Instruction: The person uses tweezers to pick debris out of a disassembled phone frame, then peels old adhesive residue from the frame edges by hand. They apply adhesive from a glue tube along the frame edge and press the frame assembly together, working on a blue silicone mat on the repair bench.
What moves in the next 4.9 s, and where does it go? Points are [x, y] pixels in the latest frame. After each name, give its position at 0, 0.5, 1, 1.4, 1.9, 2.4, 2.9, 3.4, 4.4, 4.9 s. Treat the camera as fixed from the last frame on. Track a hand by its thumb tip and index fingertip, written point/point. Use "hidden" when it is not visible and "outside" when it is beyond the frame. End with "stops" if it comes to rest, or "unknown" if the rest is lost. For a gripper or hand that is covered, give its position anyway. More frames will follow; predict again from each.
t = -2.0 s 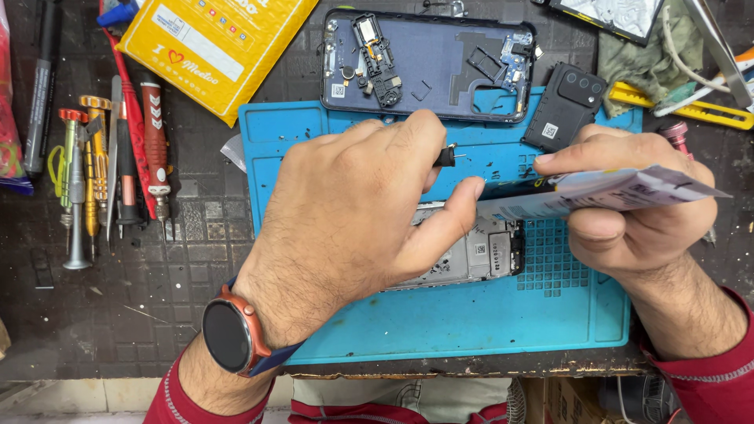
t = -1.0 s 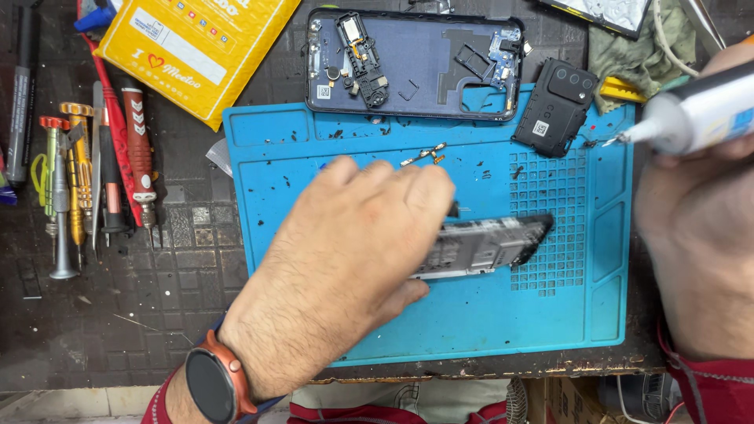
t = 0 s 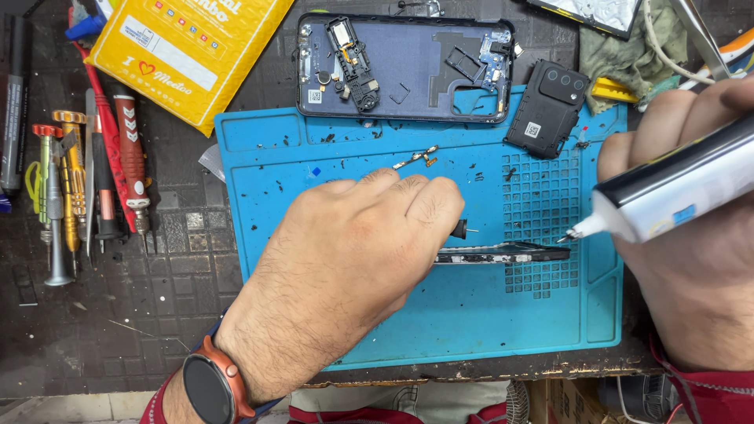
glue tube: [695, 179] [666, 152] [639, 153] [635, 152] [633, 154] [631, 155] [627, 145] stops
black glue cap with pin: [459, 228] [455, 216] [451, 198] [452, 201] [451, 201] [450, 198] stops
phone frame with screen: [465, 254] [462, 252] [458, 248] [458, 247] [459, 249] [458, 247] stops
left hand: [413, 233]/[417, 228] [422, 251]/[417, 221] [431, 262]/[423, 209] [431, 258]/[424, 210] [429, 254]/[421, 211] [431, 259]/[421, 207] [435, 253]/[409, 205] [436, 253]/[414, 206] stops
right hand: outside/[667, 159] outside/[649, 121] outside/[632, 129] outside/[633, 118] [753, 162]/[627, 117] outside/[628, 121] [751, 166]/[615, 124] [751, 164]/[617, 134] [747, 158]/[616, 130] [743, 159]/[616, 121]

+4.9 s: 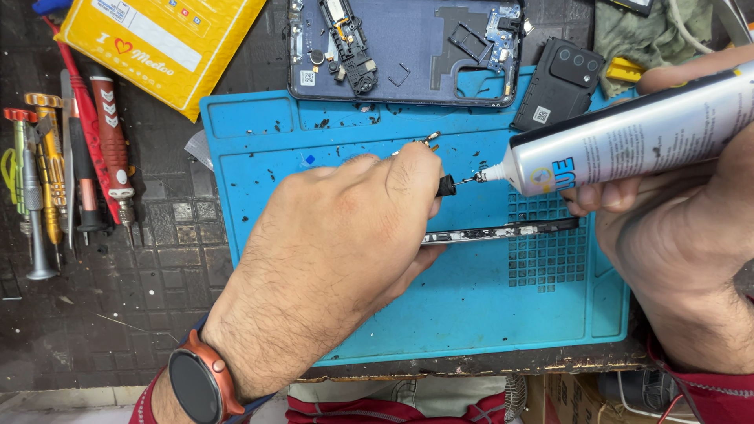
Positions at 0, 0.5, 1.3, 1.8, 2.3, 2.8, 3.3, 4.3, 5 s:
glue tube: [636, 134] [634, 136] [698, 115] hidden hidden hidden hidden hidden hidden
black glue cap with pin: [445, 185] [446, 187] [527, 151] hidden hidden hidden hidden hidden hidden
long silver tweezers: [733, 20] [733, 20] [733, 20] [733, 20] outside outside [698, 2] [607, 52] hidden
left hand: [436, 248]/[415, 196] [431, 253]/[415, 194] [436, 256]/[424, 202] [421, 260]/[431, 223] [437, 260]/[442, 231] [422, 247]/[429, 219] [416, 257]/[436, 231] [429, 266]/[423, 232] [435, 251]/[431, 225]
right hand: outside/[629, 106] outside/[624, 115] [736, 145]/[645, 102] [683, 71]/[736, 42] [674, 54]/[699, 30] [717, 49]/[738, 35] [739, 45]/[744, 39] [655, 61]/[657, 39] [721, 84]/[729, 22]

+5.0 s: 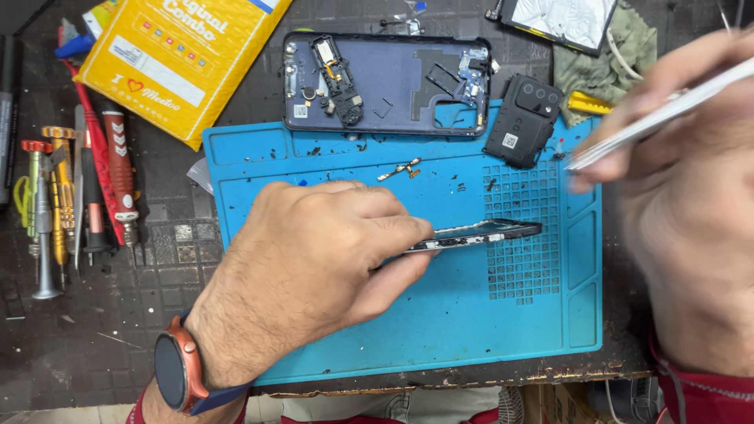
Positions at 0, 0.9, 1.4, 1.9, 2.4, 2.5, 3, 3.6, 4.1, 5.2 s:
phone frame with screen: [444, 239] [439, 243] [441, 246] [439, 245] [440, 240] [440, 239] [476, 237] [483, 231] [472, 227] [433, 244]
long silver tweezers: [666, 114] [593, 200] [594, 214] [582, 231] [566, 219] [565, 217] [580, 204] [533, 224] [498, 219] [474, 235]
left hand: [420, 267]/[416, 242] [420, 272]/[425, 246] [420, 275]/[422, 249] [423, 270]/[425, 246] [424, 265]/[420, 241] [426, 265]/[421, 240] [467, 264]/[455, 242] [461, 257]/[456, 243] [458, 250]/[454, 228] [435, 254]/[480, 127]
right hand: [657, 117]/[662, 64] [517, 234]/[544, 208] [513, 244]/[536, 221] [503, 249]/[528, 229] [507, 253]/[516, 218] [511, 251]/[519, 215] [504, 243]/[518, 221] [550, 233]/[565, 214] [520, 223]/[520, 205] [510, 233]/[500, 208]

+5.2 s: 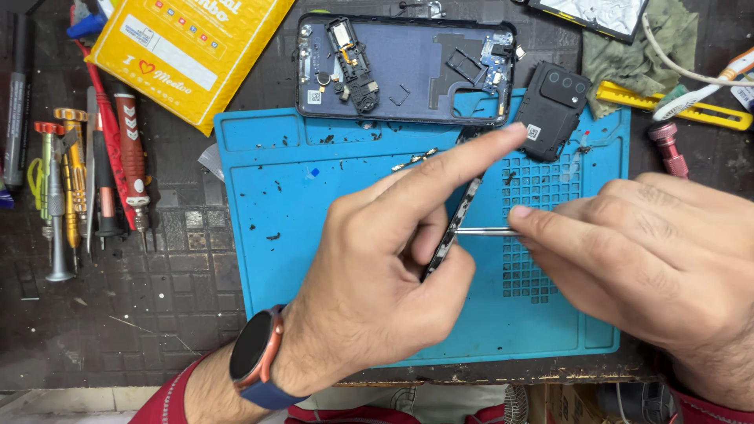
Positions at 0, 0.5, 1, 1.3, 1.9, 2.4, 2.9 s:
long silver tweezers: [495, 231] [488, 219] [499, 211] [497, 218] [497, 207] [493, 217] [516, 222]
left hand: [448, 248]/[502, 118] [448, 235]/[490, 108] [451, 239]/[490, 114] stops
right hand: [527, 229]/[518, 203] [523, 227]/[512, 197] [524, 210]/[518, 187] [526, 217]/[515, 188] [516, 202]/[525, 186] [511, 216]/[522, 201] [500, 231]/[522, 203]

